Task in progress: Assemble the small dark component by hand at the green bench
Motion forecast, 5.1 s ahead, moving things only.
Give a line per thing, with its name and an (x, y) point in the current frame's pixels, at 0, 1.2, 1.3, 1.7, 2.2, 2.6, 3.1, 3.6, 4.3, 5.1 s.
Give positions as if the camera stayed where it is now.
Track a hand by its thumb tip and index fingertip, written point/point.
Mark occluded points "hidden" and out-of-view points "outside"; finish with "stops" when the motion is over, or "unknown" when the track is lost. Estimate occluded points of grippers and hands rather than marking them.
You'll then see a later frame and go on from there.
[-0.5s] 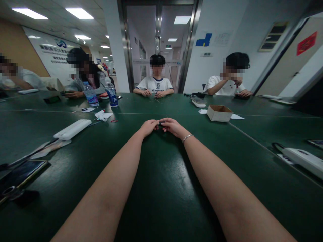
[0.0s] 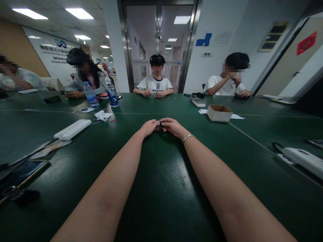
left hand: (159, 121)/(159, 127) (159, 120)/(158, 128) (159, 120)/(158, 128) (159, 121)/(158, 128) (159, 121)/(158, 128) (159, 122)/(158, 128) (159, 121)/(158, 128) (159, 121)/(158, 128) (159, 121)/(158, 128) (163, 126)/(160, 130)

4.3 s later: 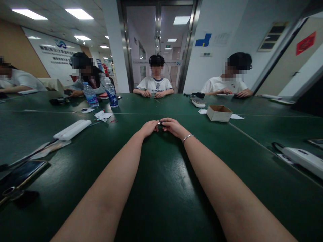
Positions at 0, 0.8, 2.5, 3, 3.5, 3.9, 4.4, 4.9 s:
black binder clip: (160, 125) (161, 125) hidden hidden outside stops
black binder clip: (18, 196) (18, 196) (87, 169) (146, 134) (160, 126) stops
left hand: (158, 121)/(158, 128) (163, 126)/(159, 130) (87, 165)/(91, 165) (147, 134)/(149, 133) (160, 124)/(160, 123) (158, 123)/(156, 121) (158, 122)/(158, 121) (157, 119)/(155, 122)
right hand: (162, 124)/(161, 121) (160, 131)/(159, 126) unknown

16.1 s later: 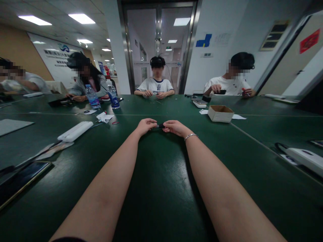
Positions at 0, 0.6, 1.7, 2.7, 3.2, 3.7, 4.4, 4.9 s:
left hand: (158, 125)/(157, 123) (158, 125)/(156, 121) (157, 124)/(156, 121) (158, 123)/(156, 122) (159, 124)/(156, 128) (159, 129)/(157, 126) (159, 124)/(157, 130) (160, 130)/(156, 127)

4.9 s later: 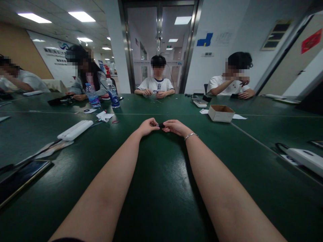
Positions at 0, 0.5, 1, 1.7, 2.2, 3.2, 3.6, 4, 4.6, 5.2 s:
left hand: (161, 129)/(157, 126) (159, 122)/(155, 131) (159, 122)/(156, 130) (159, 126)/(157, 124) (158, 121)/(155, 130) (158, 121)/(156, 129) (158, 119)/(156, 127) (159, 124)/(157, 125) stops

